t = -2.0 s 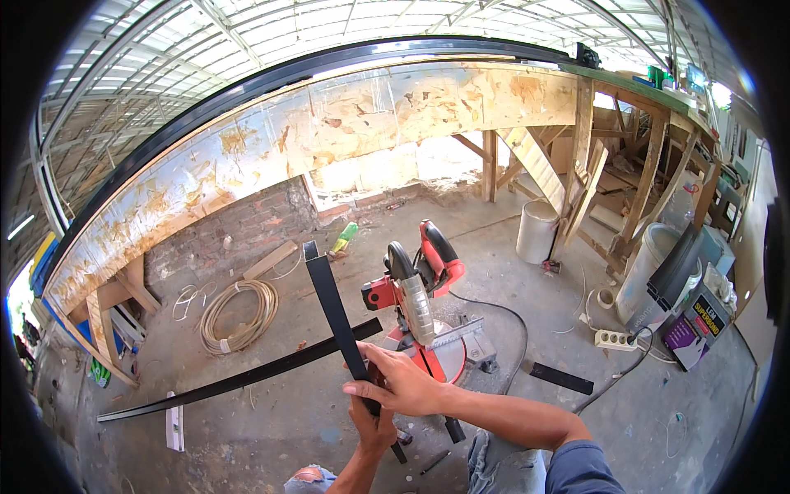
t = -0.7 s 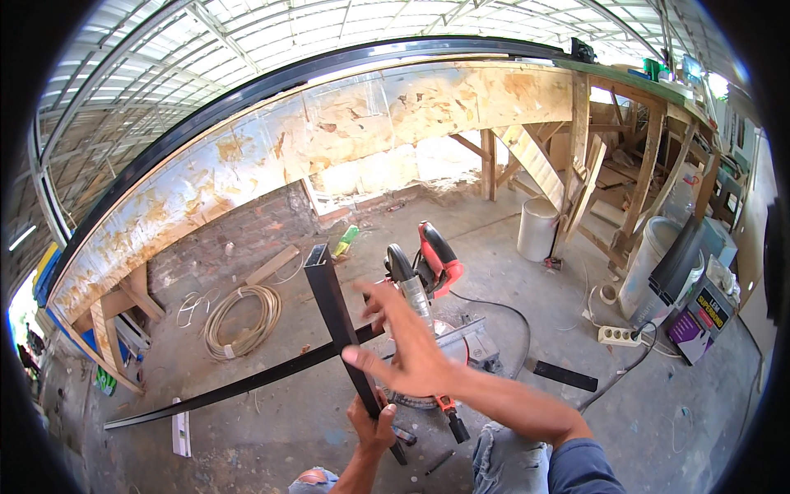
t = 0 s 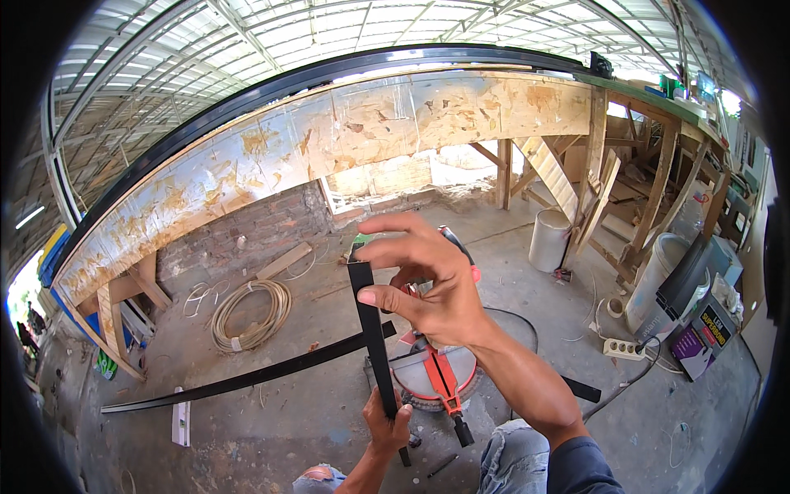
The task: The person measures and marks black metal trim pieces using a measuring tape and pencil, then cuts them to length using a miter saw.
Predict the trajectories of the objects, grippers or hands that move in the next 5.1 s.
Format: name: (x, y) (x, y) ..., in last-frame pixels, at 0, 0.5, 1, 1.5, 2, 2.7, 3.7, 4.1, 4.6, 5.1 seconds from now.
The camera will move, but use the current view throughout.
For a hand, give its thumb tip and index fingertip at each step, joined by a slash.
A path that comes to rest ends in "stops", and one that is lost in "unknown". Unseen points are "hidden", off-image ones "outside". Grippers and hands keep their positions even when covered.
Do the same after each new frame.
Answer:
short black metal trim piece: (377, 352) (380, 350) (420, 359) (430, 367) (403, 364) (343, 402) (343, 393) (340, 398) (343, 395) (339, 389)
left hand: (407, 405)/(393, 376) (401, 406)/(397, 392) (404, 421)/(412, 405) (401, 430)/(420, 413) (386, 424)/(402, 409) (241, 407)/(246, 395) (238, 401)/(248, 393) (270, 401)/(273, 399) (294, 400)/(294, 395) (300, 397)/(299, 396)
right hand: (366, 299)/(359, 257) (366, 302)/(386, 232) (435, 315)/(481, 249) outside outside (460, 400)/(454, 365) (450, 371)/(444, 364) (448, 377)/(440, 379) (417, 375)/(414, 385) (412, 369)/(409, 381)

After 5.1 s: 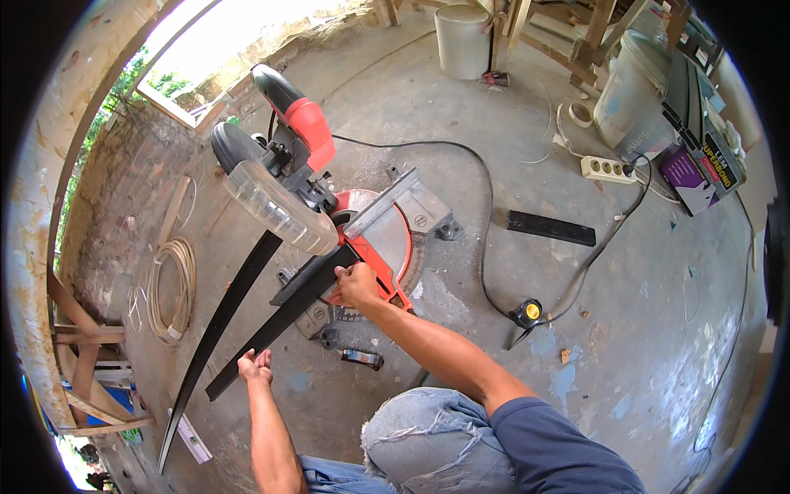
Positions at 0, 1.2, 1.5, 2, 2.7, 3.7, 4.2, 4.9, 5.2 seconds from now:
red and black miter saw: (294, 185) (312, 180) (315, 233) (325, 242) (328, 241) (325, 243) (326, 243) (335, 236) (324, 236)
left hand: (254, 348)/(254, 346) (353, 277)/(341, 274) (355, 275)/(342, 275) (358, 271)/(346, 270) stops
right hand: (339, 264)/(342, 281) (281, 88)/(296, 77) (378, 166)/(371, 106) (405, 196)/(411, 135) (411, 201)/(419, 141) (408, 201)/(414, 139) (406, 203)/(417, 140) (405, 184)/(397, 156) (371, 103)/(376, 163)

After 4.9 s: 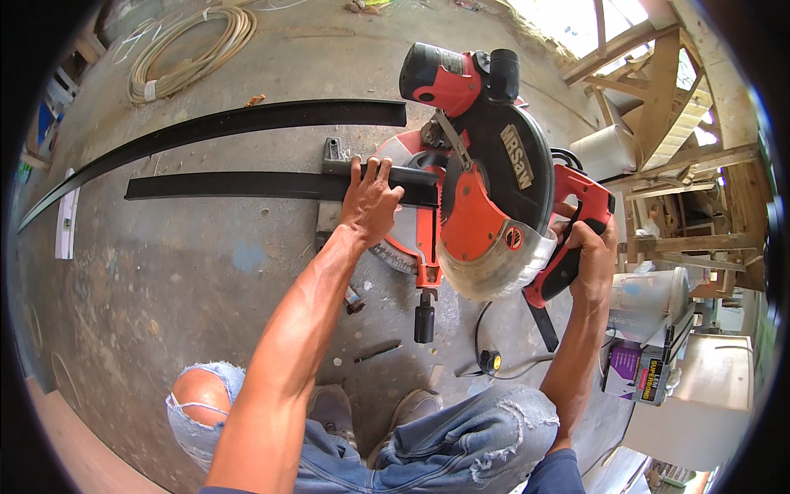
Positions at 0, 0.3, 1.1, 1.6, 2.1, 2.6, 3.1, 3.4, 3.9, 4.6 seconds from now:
right hand: (575, 224)/(580, 200) (629, 178)/(580, 194) (627, 165)/(587, 188) (626, 166)/(586, 190) (626, 171)/(583, 192) (627, 174)/(581, 194) (625, 176)/(579, 196) (625, 178)/(579, 196) (623, 181)/(578, 200) (623, 184)/(579, 204)

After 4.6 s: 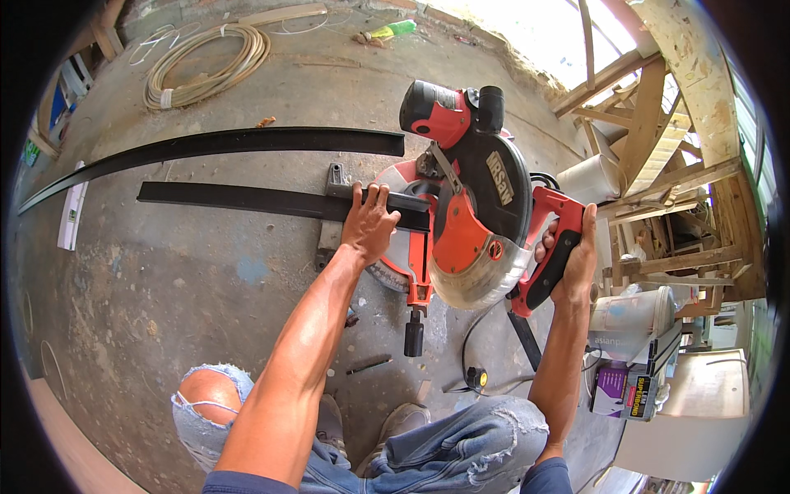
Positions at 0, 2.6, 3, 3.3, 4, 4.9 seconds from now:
right hand: (596, 206)/(556, 226) (594, 213)/(553, 232) (594, 214)/(553, 233) (594, 215)/(553, 232) (593, 215)/(552, 234) (590, 224)/(547, 239)

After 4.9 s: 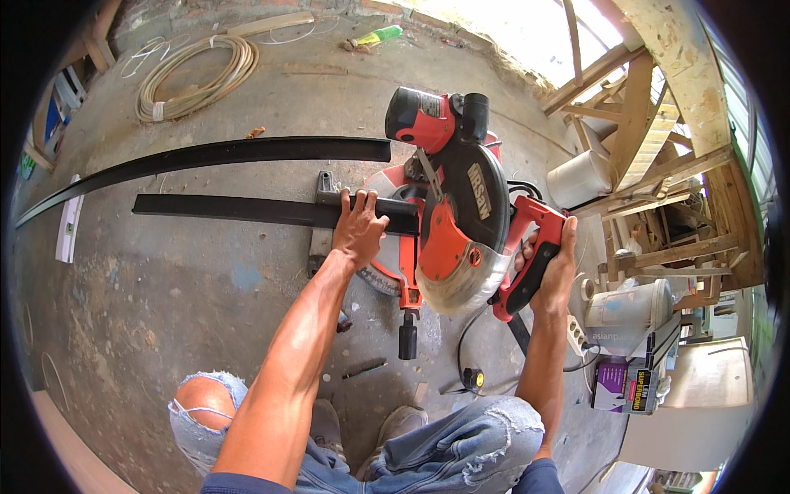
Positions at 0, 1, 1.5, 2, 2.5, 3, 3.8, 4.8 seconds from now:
red and black miter saw: (456, 216) (453, 217) (452, 219) (450, 226) (460, 204) (449, 223) (448, 224) (472, 209)
right hand: (577, 220)/(534, 237) (572, 232)/(527, 245) (567, 240)/(525, 246) (555, 266)/(512, 268) (584, 193)/(542, 214) (557, 267)/(516, 262) (560, 261)/(518, 263) (568, 182)/(533, 203)

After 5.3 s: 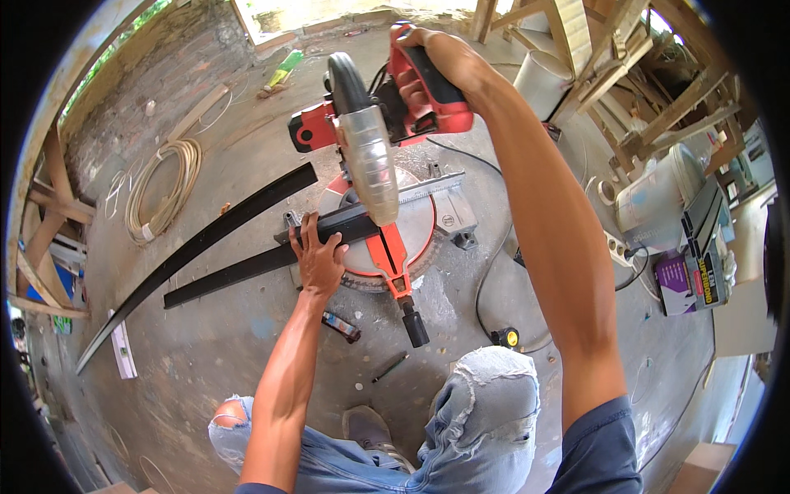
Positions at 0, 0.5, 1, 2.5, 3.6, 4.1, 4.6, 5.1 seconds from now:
short black metal trim piece: (265, 262) (271, 261) (264, 263) (246, 352) (236, 278) (232, 283) (209, 307) (238, 310)
yellow and black tape measure: (506, 337) (506, 337) (506, 337) (244, 341) (417, 315) (401, 328) (428, 319) (481, 300)
left hand: (345, 249)/(339, 238) (311, 247)/(297, 233) (230, 269)/(232, 273) (182, 312)/(194, 280) (215, 293)/(257, 249) (220, 297)/(280, 282) (146, 302)/(194, 279) (116, 321)/(138, 303)
right hand: (408, 42)/(407, 68) (393, 29)/(398, 54) (492, 186)/(481, 184) (256, 363)/(249, 298) (404, 323)/(400, 309) (385, 325)/(382, 311) (415, 327)/(411, 307) (462, 314)/(459, 284)

